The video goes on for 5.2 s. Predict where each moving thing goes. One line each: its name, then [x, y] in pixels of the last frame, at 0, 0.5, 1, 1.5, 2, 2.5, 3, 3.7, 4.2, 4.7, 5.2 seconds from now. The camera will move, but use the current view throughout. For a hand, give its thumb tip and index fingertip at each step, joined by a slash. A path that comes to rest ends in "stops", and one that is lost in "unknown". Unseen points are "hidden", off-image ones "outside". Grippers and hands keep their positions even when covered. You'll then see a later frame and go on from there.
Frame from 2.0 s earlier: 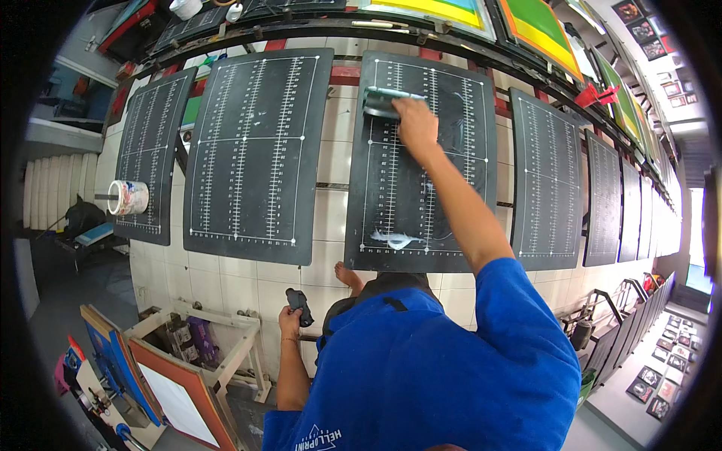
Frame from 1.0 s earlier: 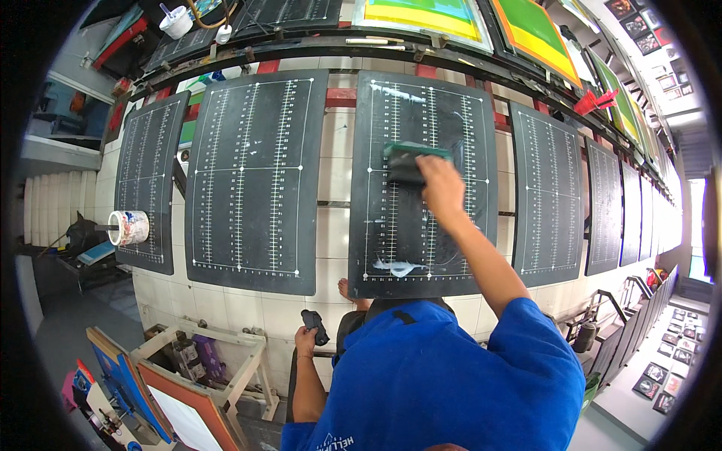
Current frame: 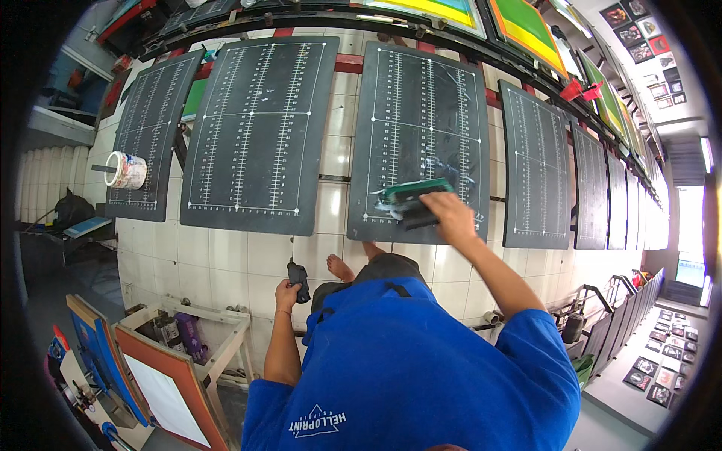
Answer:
black squeegee with green blade: [420, 203] [391, 215] [390, 209] [456, 213] [472, 201] [412, 217] [404, 213] [381, 211] [378, 201] [371, 215] [459, 195]
small dark gray rag: [298, 281] [285, 296] [290, 308] [326, 313] [367, 328] [378, 319] [383, 325] [379, 324] [385, 327] [381, 329] [387, 327]
left hand: [299, 285]/[295, 284] [287, 299]/[282, 297] [292, 309]/[286, 308] [330, 310]/[325, 311] [368, 326]/[364, 329] [380, 320]/[376, 322] [385, 324]/[380, 327] [382, 324]/[378, 326] [387, 327]/[384, 330] [383, 329]/[379, 332] [390, 330]/[386, 333]
right hand: [441, 217]/[425, 195] [413, 226]/[397, 208] [418, 219]/[398, 203] [479, 211]/[457, 206] [491, 191]/[472, 190] [434, 205]/[412, 209] [432, 205]/[408, 203] [408, 204]/[382, 204] [405, 192]/[382, 189] [393, 210]/[373, 207] [478, 189]/[456, 188]

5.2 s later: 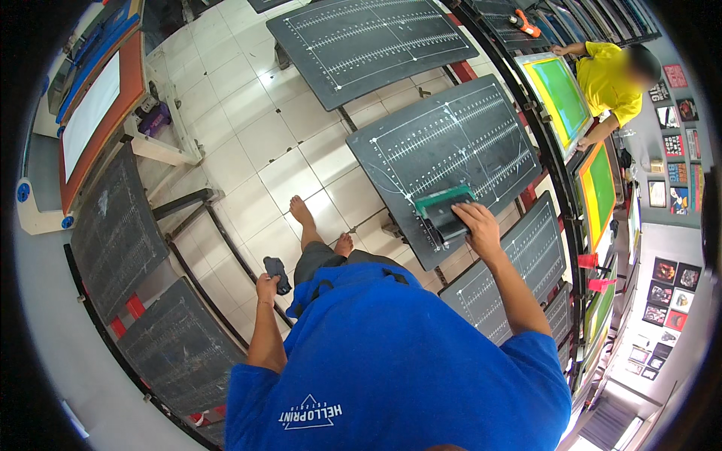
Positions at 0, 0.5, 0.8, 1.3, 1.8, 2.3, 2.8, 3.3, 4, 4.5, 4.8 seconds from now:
black squeegee with green blade: [448, 213] [390, 168] [435, 229] [444, 163] [438, 201] [416, 235] [396, 220] [425, 203] [416, 220] [403, 217] [433, 252]
small dark gray rag: [276, 274] [270, 255] [270, 263] [252, 258] [249, 181] [263, 143] [270, 145] [276, 144] [274, 139] [262, 147] [269, 131]
left hand: [276, 279]/[271, 278] [273, 259]/[267, 258] [271, 264]/[266, 264] [254, 259]/[250, 258] [251, 181]/[248, 177] [264, 144]/[262, 141] [271, 146]/[269, 142] [275, 145]/[273, 142] [275, 140]/[273, 137] [260, 146]/[259, 142] [269, 133]/[267, 131]
right hand: [465, 226]/[452, 202] [415, 180]/[398, 161] [459, 238]/[441, 222] [452, 186]/[452, 163] [429, 221]/[447, 198] [405, 248]/[426, 233] [385, 237]/[408, 223] [409, 220]/[431, 206] [402, 242]/[423, 223] [389, 225]/[410, 217] [419, 262]/[437, 251]

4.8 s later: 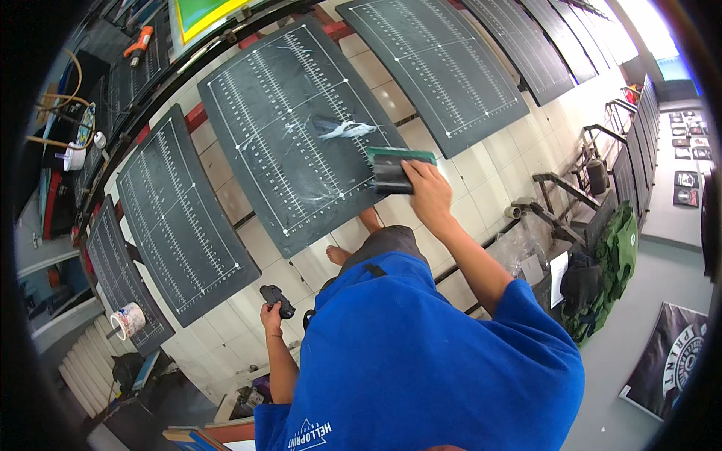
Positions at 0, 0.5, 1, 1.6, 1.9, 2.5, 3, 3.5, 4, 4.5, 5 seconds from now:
black squeegee with green blade: [400, 170] [351, 206] [333, 199] [372, 186] [372, 199] [354, 204] [340, 230] [342, 222] [338, 115] [333, 176] [294, 163]
small dark gray rag: [278, 301] [286, 310] [282, 306] [281, 308] [280, 304] [284, 309] [289, 310] [291, 313] [308, 317] [328, 325] [341, 332]
left hand: [279, 302]/[277, 303] [288, 309]/[285, 310] [285, 305]/[281, 305] [283, 307]/[279, 307] [282, 305]/[278, 304] [287, 308]/[284, 308] [292, 308]/[288, 308] [293, 310]/[290, 311] [310, 315]/[308, 318] [329, 321]/[328, 323] [342, 328]/[343, 333]
right hand: [409, 186]/[400, 165] [360, 226]/[359, 193] [337, 216]/[337, 191] [380, 204]/[380, 177] [377, 216]/[381, 185] [362, 224]/[357, 192] [353, 244]/[337, 222] [362, 236]/[346, 211] [358, 126]/[335, 106] [354, 175]/[328, 159] [309, 164]/[288, 148]

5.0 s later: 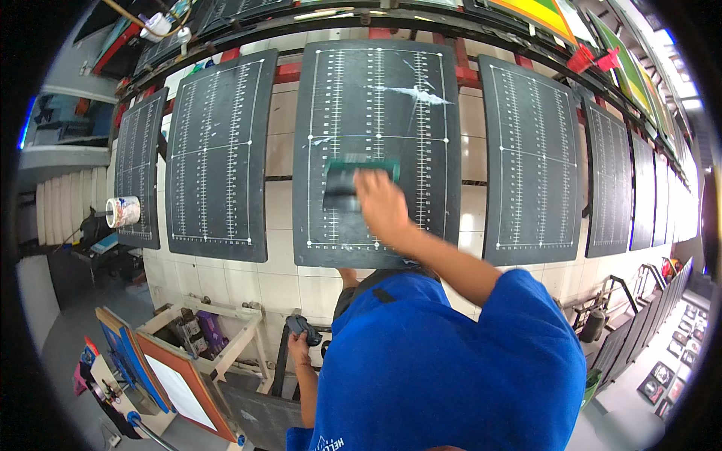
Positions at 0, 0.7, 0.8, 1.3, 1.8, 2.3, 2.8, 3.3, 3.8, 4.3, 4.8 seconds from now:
black squeegee with green blade: [359, 185] [356, 237] [332, 231] [317, 183] [420, 240] [398, 203] [412, 110] [360, 152] [341, 158] [417, 51] [367, 154]
small dark gray rag: [302, 329] [306, 332] [307, 334] [286, 313] [277, 284] [273, 275] [282, 292] [293, 294] [292, 301] [298, 311] [296, 303]
left hand: [305, 327]/[303, 331] [307, 332]/[304, 331] [307, 333]/[305, 332] [288, 314]/[285, 316] [278, 284]/[274, 282] [275, 276]/[271, 275] [283, 294]/[280, 295] [294, 293]/[290, 295] [293, 301]/[291, 301] [300, 310]/[297, 311] [298, 304]/[295, 307]
right hand: [371, 194]/[362, 168] [370, 245]/[352, 220] [348, 235]/[331, 212] [333, 194]/[317, 173] [415, 267]/[424, 245] [406, 225]/[404, 200] [427, 121]/[414, 96] [378, 160]/[363, 140] [357, 167]/[344, 147] [411, 61]/[418, 64] [378, 178]/[367, 146]

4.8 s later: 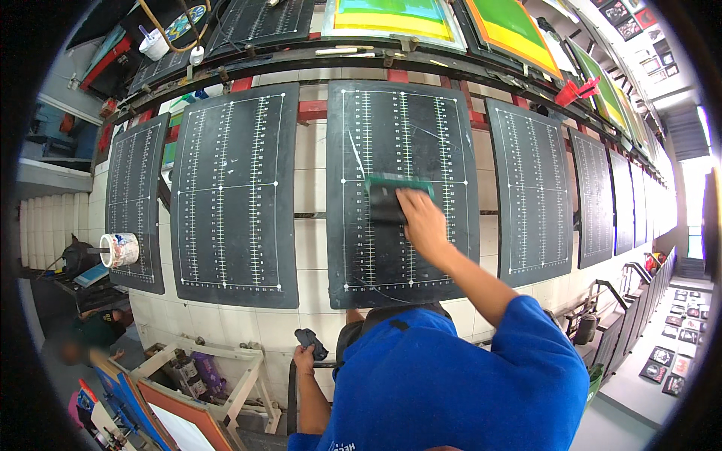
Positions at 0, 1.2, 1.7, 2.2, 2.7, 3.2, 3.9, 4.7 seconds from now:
black squeegee with green blade: [398, 200] [380, 202] [376, 254] [356, 104] [413, 99] [358, 153] [382, 179] [440, 239]
small dark gray rag: [310, 343] [313, 338] [316, 340] [307, 343] [317, 346] [310, 352] [298, 336] [271, 318]
left hand: [313, 344]/[310, 346] [315, 339]/[311, 341] [319, 341]/[315, 342] [310, 343]/[305, 347] [319, 347]/[315, 350] [312, 351]/[309, 354] [300, 336]/[296, 336] [272, 321]/[269, 320]
right hand: [409, 221]/[400, 192] [398, 215]/[381, 192] [392, 263]/[378, 242] [364, 116]/[357, 99] [417, 112]/[420, 109] [382, 155]/[368, 144] [390, 192]/[391, 172] [446, 260]/[447, 235]

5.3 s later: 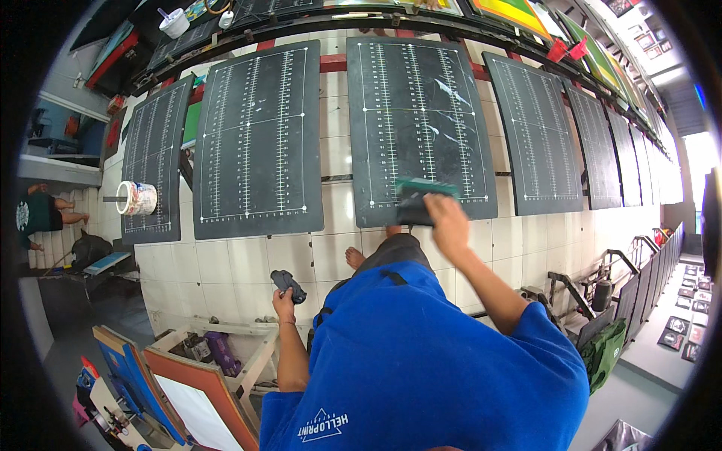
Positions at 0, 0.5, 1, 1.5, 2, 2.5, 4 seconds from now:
black squeegee with green blade: [425, 202] [429, 188] [468, 194] [421, 119] [439, 166] [418, 129] [389, 104]
small dark gray rag: [288, 285] [291, 297] [302, 290] [298, 284] [318, 299] [321, 301] [324, 309]
left hand: [290, 286]/[286, 285] [294, 297]/[289, 296] [303, 291]/[301, 291] [299, 285]/[296, 286] [319, 297]/[314, 297] [323, 302]/[319, 305] [326, 309]/[324, 311]
right hand: [438, 217]/[428, 196] [442, 206]/[434, 181] [486, 210]/[472, 186] [434, 134]/[425, 113] [454, 184]/[444, 157] [426, 140]/[419, 121] [395, 114]/[393, 98]

